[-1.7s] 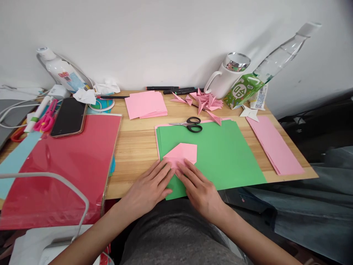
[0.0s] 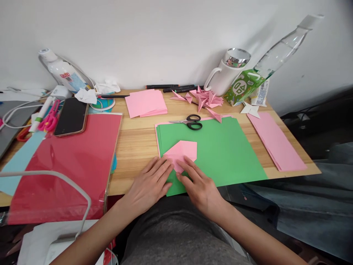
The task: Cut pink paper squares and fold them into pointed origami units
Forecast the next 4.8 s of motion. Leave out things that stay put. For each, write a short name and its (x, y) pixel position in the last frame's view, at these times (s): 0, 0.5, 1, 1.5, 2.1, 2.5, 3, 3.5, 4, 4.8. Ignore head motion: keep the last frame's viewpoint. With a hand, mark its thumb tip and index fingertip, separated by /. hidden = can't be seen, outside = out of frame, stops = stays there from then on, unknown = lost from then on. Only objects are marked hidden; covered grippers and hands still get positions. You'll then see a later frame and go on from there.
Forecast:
pink origami paper square: (181, 155) (181, 154) (178, 158) (174, 151) (173, 150) (175, 144) (170, 138) stops
left hand: (171, 183)/(174, 167) (169, 177)/(169, 160) (177, 188)/(177, 176) (157, 160)/(164, 157) (161, 156)/(173, 149) (179, 181)/(176, 148) (174, 173)/(171, 140) (170, 165)/(171, 146) (171, 164)/(171, 149) (178, 179)/(174, 149)
right hand: (186, 181)/(176, 177) (187, 180)/(176, 176) (194, 166)/(182, 163) (198, 165)/(184, 157) (184, 164)/(179, 166) (178, 157)/(175, 159) (173, 149)/(172, 150) (173, 140)/(175, 143) (184, 149)/(173, 146) (180, 149)/(170, 143)

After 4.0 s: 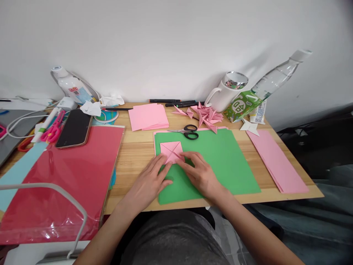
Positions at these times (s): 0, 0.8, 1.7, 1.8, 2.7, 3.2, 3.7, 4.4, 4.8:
left hand: (172, 182)/(172, 165) (179, 197)/(176, 165) (180, 193)/(175, 164) (180, 194)/(175, 164) (161, 160)/(163, 144) (166, 160)/(178, 153) (169, 164)/(180, 156) unknown
right hand: (186, 166)/(175, 162) (182, 166)/(172, 159) (182, 167)/(174, 161) (182, 167)/(174, 161) (181, 167)/(174, 162) (182, 167)/(173, 161) (188, 170)/(177, 161) (181, 169)/(170, 164) (192, 169)/(181, 164)

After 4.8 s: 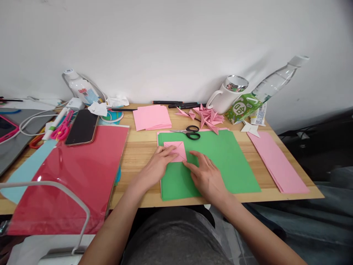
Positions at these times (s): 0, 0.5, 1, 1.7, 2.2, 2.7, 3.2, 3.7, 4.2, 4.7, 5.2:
pink origami paper square: (175, 151) (174, 149) (176, 162) stops
left hand: (167, 158)/(180, 155) (171, 160)/(174, 149) (174, 180)/(177, 175) (169, 185)/(174, 177) (172, 183)/(175, 179) (171, 180)/(178, 174) (164, 179)/(171, 174) (171, 171)/(172, 174) (169, 167)/(170, 171) stops
right hand: (194, 167)/(183, 163) (183, 149)/(178, 141) (186, 173)/(177, 169) (182, 184)/(177, 176) (181, 183)/(174, 178) (182, 178)/(176, 176) (181, 165)/(179, 168) (181, 165)/(178, 168) (182, 166)/(179, 166) stops

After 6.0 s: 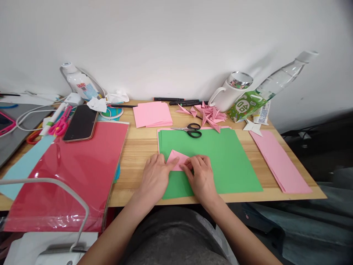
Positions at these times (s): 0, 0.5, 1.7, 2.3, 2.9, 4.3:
pink origami paper square: (177, 160) (179, 161) (177, 160) (179, 159) (179, 161) (184, 169)
left hand: (169, 164)/(176, 162) (171, 164)/(176, 164) (166, 168)/(163, 172) (170, 166)/(169, 169) (168, 167)/(174, 169) (182, 179)/(184, 172)
right hand: (182, 163)/(184, 167) (196, 167)/(188, 164) (181, 180)/(170, 171) (182, 180)/(170, 169) (195, 174)/(181, 173) (189, 162)/(181, 158)

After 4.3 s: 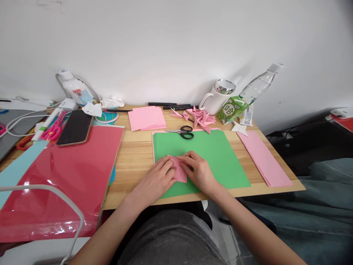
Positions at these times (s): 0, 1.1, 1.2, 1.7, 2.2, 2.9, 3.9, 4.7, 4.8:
right hand: (183, 162)/(175, 158) (186, 176)/(175, 165) (186, 176)/(176, 165) (187, 176)/(175, 165) (187, 176)/(176, 166) (182, 166)/(178, 167) (163, 150)/(166, 154) (165, 147)/(168, 152) (169, 145)/(173, 151)

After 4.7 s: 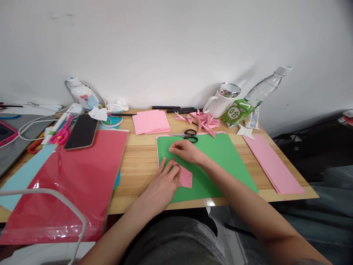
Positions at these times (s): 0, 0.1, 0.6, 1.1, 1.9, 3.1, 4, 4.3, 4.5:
pink origami paper square: (184, 176) (185, 177) (184, 176) (184, 176) (182, 177) (159, 142) (158, 147) stops
left hand: (180, 182)/(181, 176) (180, 182)/(181, 175) (181, 181)/(181, 173) (180, 181)/(181, 172) (180, 185)/(181, 168) (159, 141)/(157, 136) (160, 146)/(160, 148) stops
right hand: (170, 151)/(172, 156) (173, 149)/(177, 155) (178, 160)/(180, 166) (188, 167)/(190, 174) (185, 175)/(188, 172) (159, 141)/(160, 137) (158, 145)/(162, 143) stops

